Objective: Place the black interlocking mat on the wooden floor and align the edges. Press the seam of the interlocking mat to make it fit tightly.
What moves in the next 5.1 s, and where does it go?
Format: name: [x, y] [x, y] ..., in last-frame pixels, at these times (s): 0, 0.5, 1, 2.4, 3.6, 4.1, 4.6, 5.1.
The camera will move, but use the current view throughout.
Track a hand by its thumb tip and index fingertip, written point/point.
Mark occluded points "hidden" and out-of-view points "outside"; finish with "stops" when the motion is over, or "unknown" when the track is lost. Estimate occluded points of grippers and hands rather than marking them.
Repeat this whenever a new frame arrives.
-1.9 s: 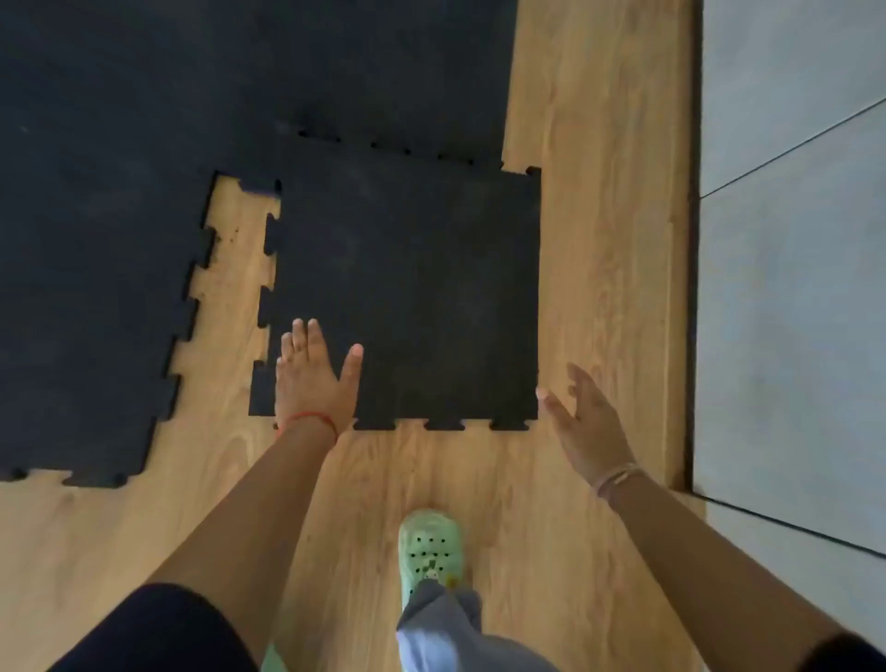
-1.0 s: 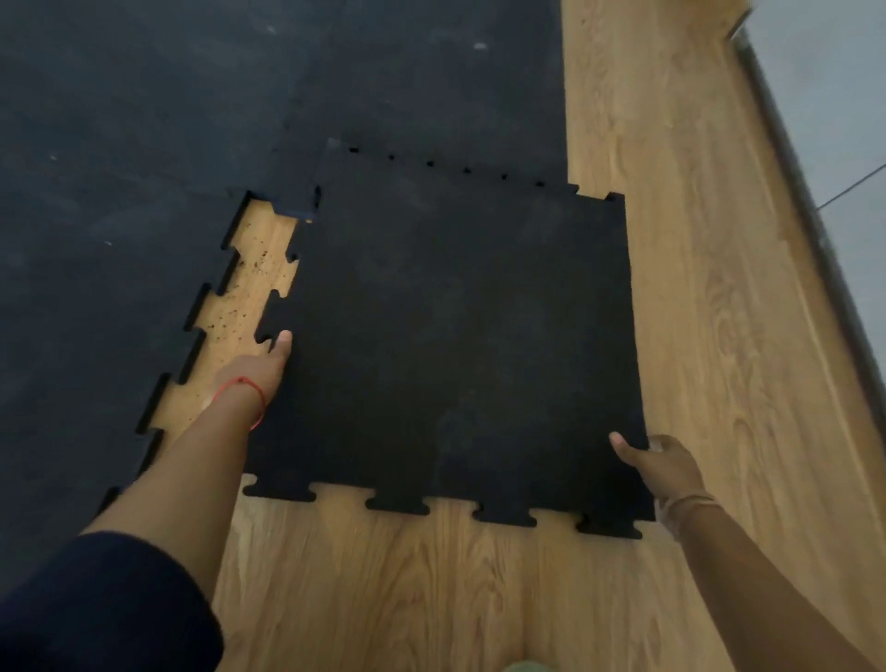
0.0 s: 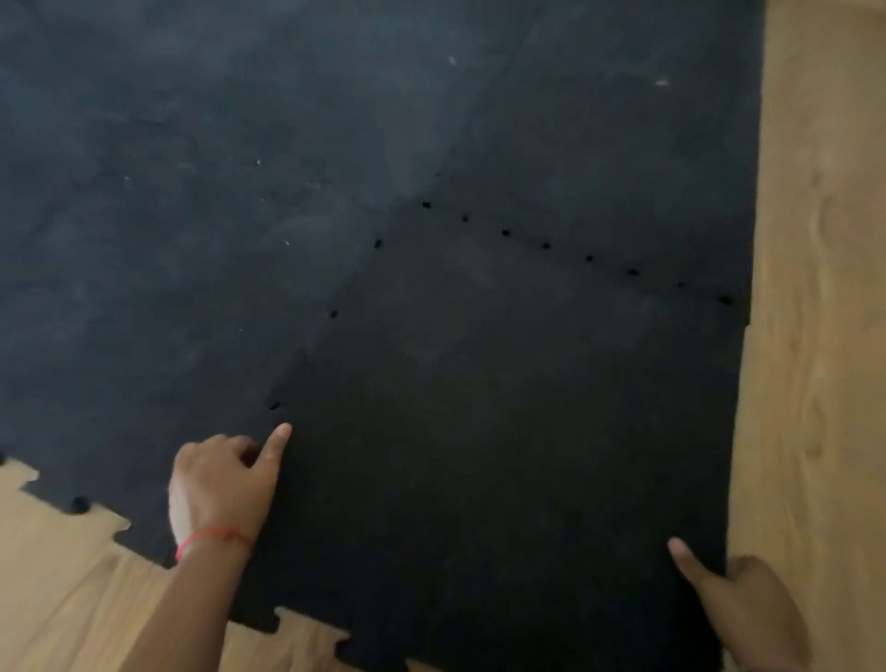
black interlocking mat tile: [509, 446] [492, 445] [491, 424] [522, 423] [504, 424] [517, 448] [469, 451] [453, 459]
left hand: [279, 419]/[263, 454] [361, 337]/[305, 344] [377, 297]/[327, 296] [354, 312]/[338, 305] [345, 312]/[339, 313] [294, 436]/[281, 427] [221, 597]/[217, 605] [193, 589]/[199, 620]
right hand: [673, 531]/[718, 569] [675, 477]/[691, 506] [674, 387]/[709, 414] [723, 405]/[745, 419] [714, 412]/[744, 423] [479, 417]/[505, 364] [300, 437]/[296, 380] [289, 413]/[304, 366]

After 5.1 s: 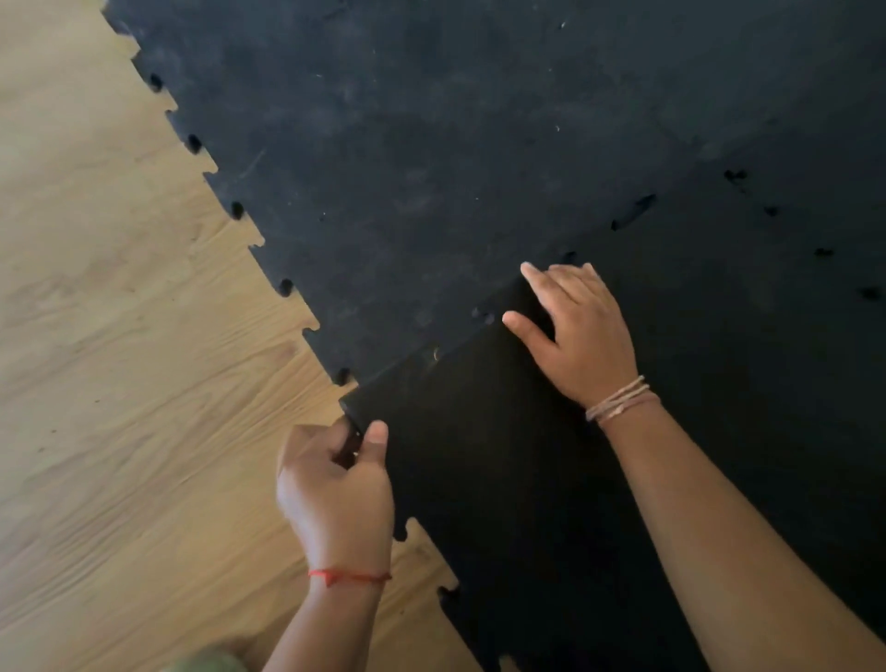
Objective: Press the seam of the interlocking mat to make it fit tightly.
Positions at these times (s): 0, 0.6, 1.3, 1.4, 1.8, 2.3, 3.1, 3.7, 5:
black interlocking mat tile: [678, 457] [653, 451] [658, 429] [655, 425] [660, 443] [713, 429] [671, 423] [676, 420] [673, 384]
left hand: [362, 417]/[367, 450] [350, 410]/[328, 401] [380, 410]/[355, 385] [387, 408]/[358, 376] [399, 412]/[351, 384] [432, 378]/[375, 350] [379, 413]/[351, 387] [400, 429]/[350, 377] [424, 453]/[416, 419]
right hand: [508, 307]/[533, 268] [611, 225]/[689, 179] [805, 226]/[848, 261] [785, 222]/[818, 253] [759, 224]/[821, 234] [824, 246]/outside [552, 301]/[584, 248] [482, 342]/[492, 298] [434, 499]/[426, 396]

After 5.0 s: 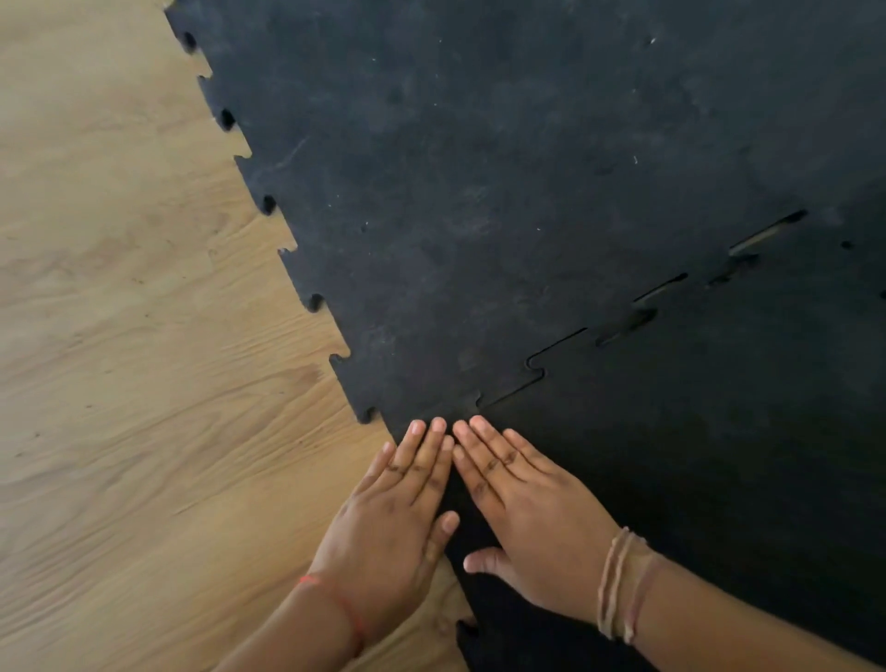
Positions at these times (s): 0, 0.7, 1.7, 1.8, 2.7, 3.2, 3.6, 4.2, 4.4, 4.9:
black interlocking mat tile: [755, 492] [786, 526] [722, 510] [715, 511] [759, 515] [766, 515] [769, 484] [742, 473] [746, 460] [726, 468]
left hand: [453, 519]/[442, 468] [485, 515]/[483, 418] [604, 437]/[555, 401] [600, 440]/[556, 402] [684, 379]/[692, 306] [691, 375]/[701, 302] [700, 364]/[688, 309] [820, 263]/[851, 205] [821, 257]/[849, 210] [812, 261]/[848, 211]
right hand: [458, 571]/[459, 448] [522, 527]/[552, 368] [624, 447]/[683, 301] [621, 444]/[681, 293] [691, 379]/[781, 262] [715, 302]/[782, 258] [743, 269]/[812, 238] [828, 286]/outside [825, 287]/outside [825, 294]/outside

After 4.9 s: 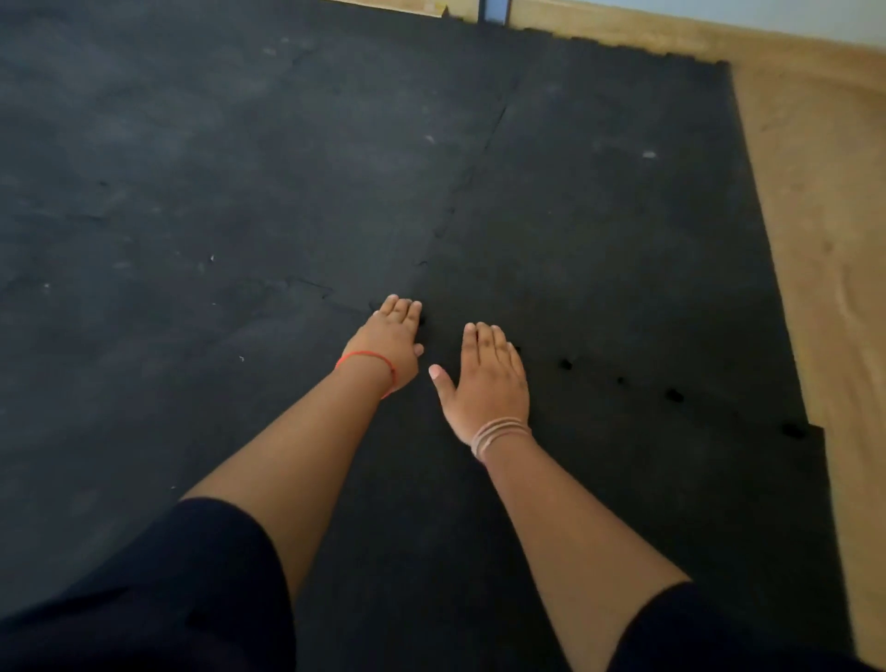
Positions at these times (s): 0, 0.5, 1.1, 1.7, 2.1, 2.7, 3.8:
black interlocking mat tile: [487, 538] [483, 535] [509, 545] [505, 549] [497, 559] [509, 553] [517, 561]
left hand: [418, 339]/[414, 292] [418, 345]/[412, 300] [437, 374]/[408, 328] [520, 402]/[495, 352] [528, 399]/[497, 349] [620, 421]/[600, 365] [643, 424]/[634, 371]
right hand: [435, 360]/[474, 317] [439, 368]/[470, 324] [475, 404]/[534, 353] [545, 437]/[575, 367] [555, 435]/[580, 369] [626, 456]/[677, 396] [659, 472]/[691, 405]

